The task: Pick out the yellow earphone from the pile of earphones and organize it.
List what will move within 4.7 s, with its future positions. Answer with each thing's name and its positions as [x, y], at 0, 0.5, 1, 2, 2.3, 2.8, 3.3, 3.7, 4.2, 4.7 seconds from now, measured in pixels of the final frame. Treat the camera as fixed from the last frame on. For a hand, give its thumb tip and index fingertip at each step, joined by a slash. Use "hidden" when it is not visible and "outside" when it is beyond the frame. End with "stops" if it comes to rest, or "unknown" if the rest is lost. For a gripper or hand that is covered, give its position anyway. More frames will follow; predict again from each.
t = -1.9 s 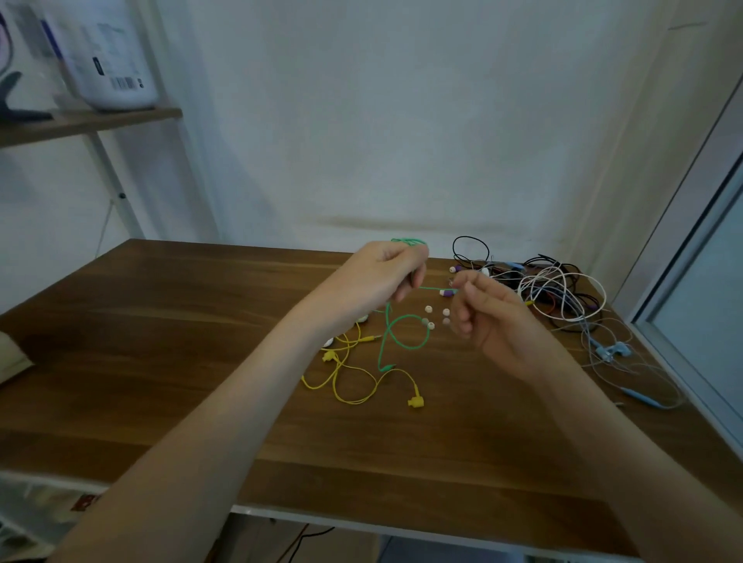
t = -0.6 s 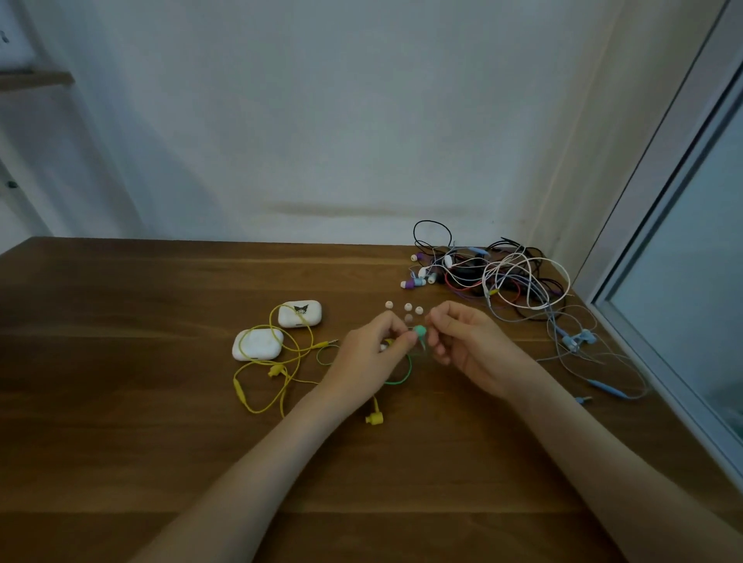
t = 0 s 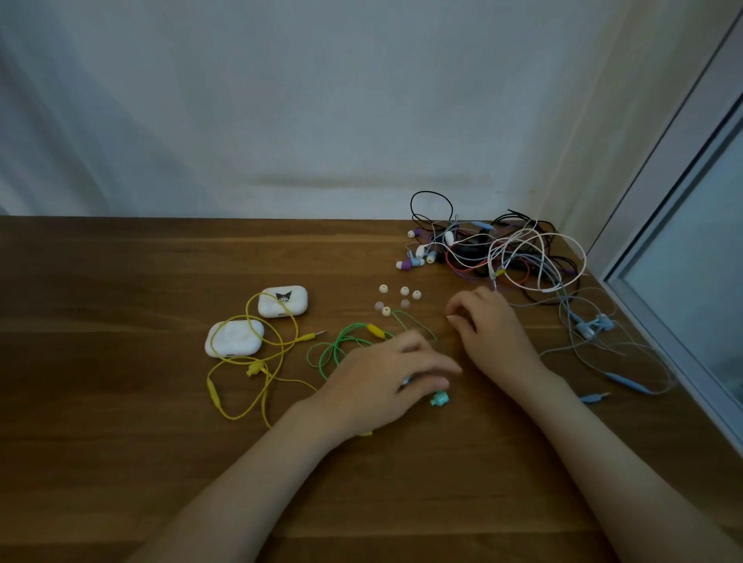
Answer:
green wired earphones: [355, 349] [360, 348] [365, 357] [367, 358] [391, 359] [389, 360] [373, 358] [385, 361] [390, 365] [390, 366]
small white silicone ear tip: [446, 313] [442, 316] [420, 333] [420, 332] [420, 332] [419, 334] [416, 335] [413, 334] [411, 328] hidden
left hand: [448, 375]/[462, 365] [439, 381]/[432, 369] [405, 329]/[407, 328] [410, 325]/[418, 334] [403, 317]/[405, 329] [408, 324]/[407, 332] [406, 326]/[404, 335] [404, 324]/[405, 334] [401, 318]/[409, 330] [398, 312]/[409, 326]
right hand: [450, 314]/[444, 311] [444, 315]/[438, 313] [421, 334]/[413, 329] [419, 337]/[407, 340] [420, 331]/[411, 340] [421, 333]/[419, 345] [416, 334]/[412, 342] [413, 333]/[414, 341] [416, 326]/[415, 330] [418, 319]/[410, 304]

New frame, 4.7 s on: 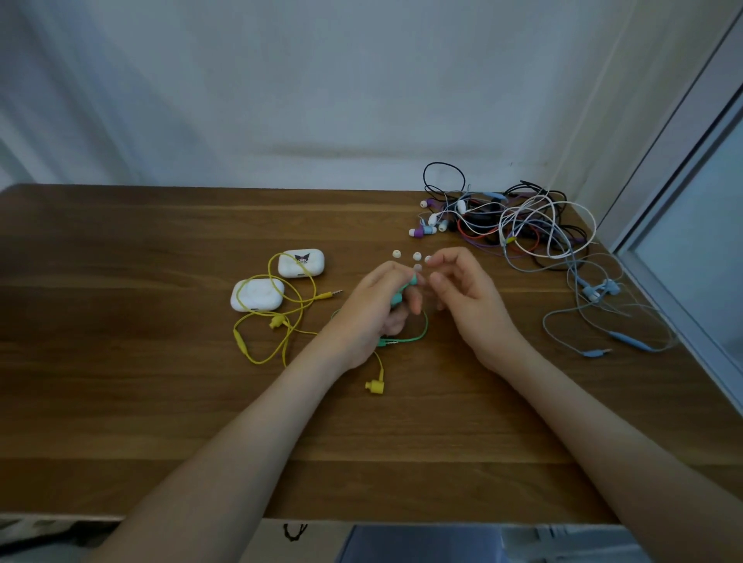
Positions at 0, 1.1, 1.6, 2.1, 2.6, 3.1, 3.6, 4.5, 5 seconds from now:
green wired earphones: [404, 318] [510, 317] [481, 322] [532, 307] stops
yellow wired earphones: [282, 317] [282, 317] [282, 317] [303, 339] [319, 331] [312, 346] [304, 368] [324, 315] [332, 335]
left hand: [412, 270]/[421, 283] [486, 302]/[479, 310] [463, 271]/[471, 272] [293, 350]/[272, 338] [303, 274]/[300, 303] [284, 229]/[250, 258] [280, 240]/[244, 269] [234, 328]/[216, 346] [386, 260]/[372, 285]
right hand: [430, 278]/[423, 263] [580, 281]/[556, 280] [483, 265]/[469, 261] [294, 343]/[288, 320] [331, 288]/[332, 283] [415, 284]/[397, 288] [303, 334]/[294, 294] [393, 304]/[399, 315] [358, 313]/[361, 281]

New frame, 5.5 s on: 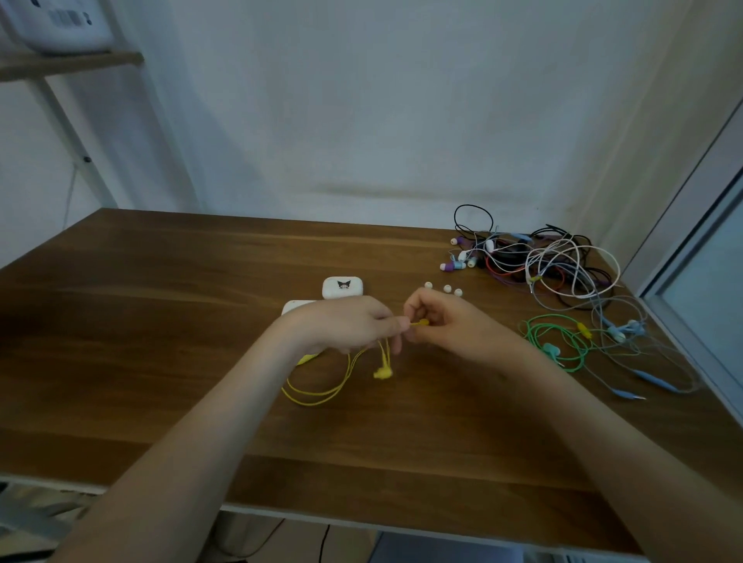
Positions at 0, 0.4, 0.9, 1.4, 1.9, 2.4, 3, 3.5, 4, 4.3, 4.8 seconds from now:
yellow wired earphones: [346, 366] [356, 361] [369, 349] [378, 356] stops
small translucent silicone ear tip: hidden hidden [447, 288] [438, 294] [429, 300] [429, 304] [427, 310] [425, 310] [425, 313] [423, 314] hidden
left hand: [408, 317]/[400, 349] [386, 310]/[388, 331] [402, 284]/[408, 313] [408, 315]/[421, 331] [414, 306]/[421, 311] [416, 314]/[419, 309] [417, 315]/[425, 310] [417, 313]/[427, 312] [417, 316]/[423, 316] [416, 318]/[421, 316] [406, 298]/[401, 302]
right hand: [403, 333]/[401, 323] [448, 295]/[444, 288] [450, 293]/[448, 292] [426, 309]/[418, 302] [429, 306]/[431, 295] [428, 305]/[424, 303] [430, 313]/[421, 305] [428, 312]/[418, 312] [429, 314]/[418, 318] [427, 314]/[420, 316] [411, 404]/[416, 375]

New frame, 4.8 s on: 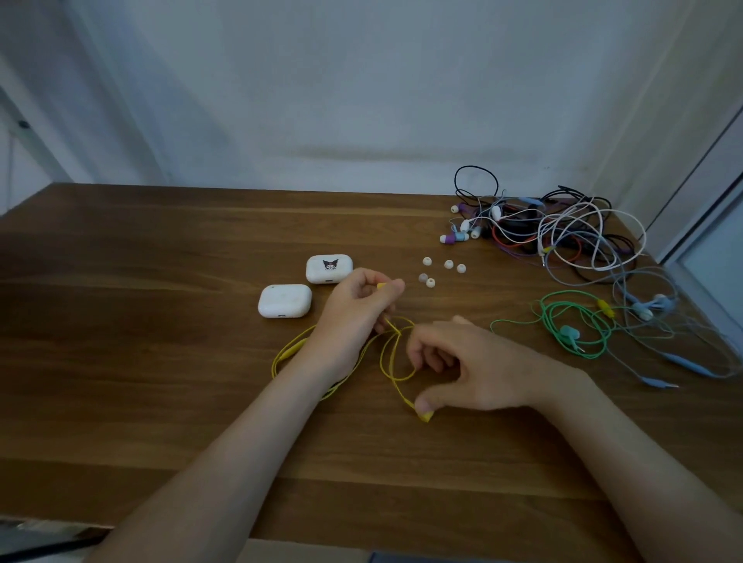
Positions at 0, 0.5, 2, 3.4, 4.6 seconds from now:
small translucent silicone ear tip: [423, 277] [423, 277] hidden [409, 273] [424, 260]
left hand: [402, 280]/[396, 285] [391, 288]/[406, 289] [382, 281]/[390, 285] [396, 264]/[412, 262] [403, 269]/[407, 278]
right hand: [410, 406]/[416, 371] [410, 383]/[409, 369] [426, 269]/[413, 262] [408, 275]/[404, 269] [419, 267]/[417, 268]

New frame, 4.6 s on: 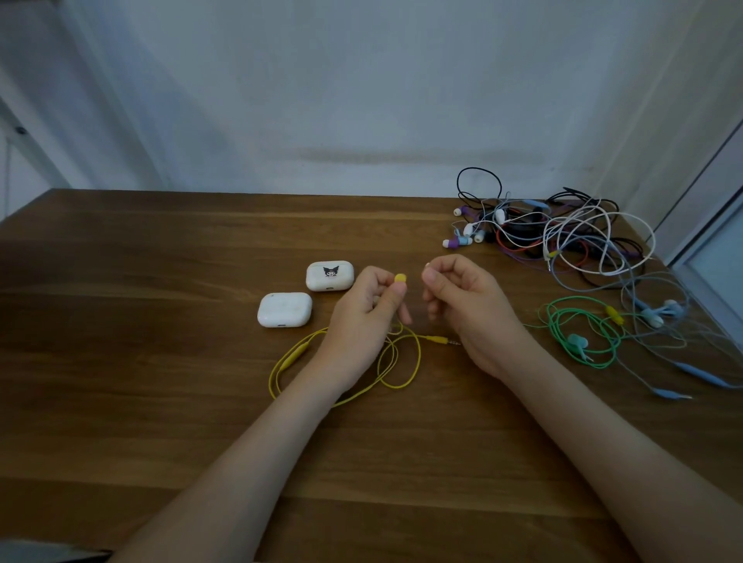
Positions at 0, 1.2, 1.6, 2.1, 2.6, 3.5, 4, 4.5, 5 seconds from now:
yellow wired earphones: [367, 359] [365, 360] [361, 360] [361, 360] [363, 361] [354, 363] [358, 362] [358, 367] [332, 396]
small translucent silicone ear tip: [427, 267] [415, 286] [414, 290] [414, 284] [418, 285] [418, 289] [412, 279] [394, 280] hidden
left hand: [405, 277]/[410, 286] [402, 278]/[413, 291] [404, 283]/[411, 293] [399, 279]/[411, 287] [401, 280]/[414, 288] [408, 285]/[411, 292] [401, 275]/[411, 283] [381, 274]/[397, 284] [310, 312]/[305, 326]
right hand: [422, 274]/[420, 276] [416, 289]/[410, 300] [415, 292]/[405, 300] [414, 285]/[397, 294] [415, 286]/[404, 295] [416, 291]/[410, 301] [414, 282]/[414, 281] [392, 303]/[395, 281] [381, 346]/[366, 350]

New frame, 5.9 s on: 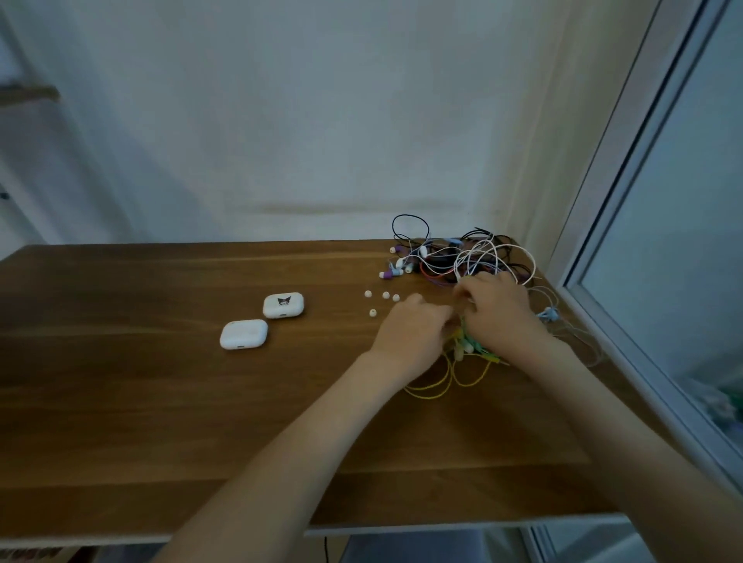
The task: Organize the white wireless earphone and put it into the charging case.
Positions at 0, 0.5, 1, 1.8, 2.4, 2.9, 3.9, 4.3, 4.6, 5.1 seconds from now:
yellow wired earphones: [449, 367] [437, 357] stops
plain white charging case: [244, 334] [238, 331] [289, 327] [321, 317] [304, 312] [308, 325] [292, 332] [294, 337] [296, 341] [298, 347]
white wireless earbud: hidden hidden hidden hidden [314, 306] [320, 314] [338, 347] stops
white wireless earbud: hidden hidden hidden hidden hidden hidden [326, 323] [334, 307] [330, 308] [324, 291]
small white silicone ear tip: [373, 312] [373, 312] [373, 312] [373, 312] [373, 312] [373, 312] [373, 312] [373, 312] [368, 312] [340, 300]
left hand: [450, 319]/[448, 323] [300, 309]/[290, 287] [275, 296]/[292, 316] [294, 299]/[313, 316] [310, 316]/[299, 297] [322, 322]/[305, 309] [319, 313]/[320, 310] [334, 301]/[340, 298] [329, 299]/[332, 292] [317, 292]/[327, 285]
right hand: [468, 303]/[451, 289] [317, 295]/[300, 286] [284, 308]/[278, 315] [323, 319]/[330, 308] [315, 312]/[318, 284] [321, 320]/[315, 307] [331, 320]/[318, 311] [374, 301]/[370, 292] [368, 305]/[364, 297] [345, 297]/[333, 297]

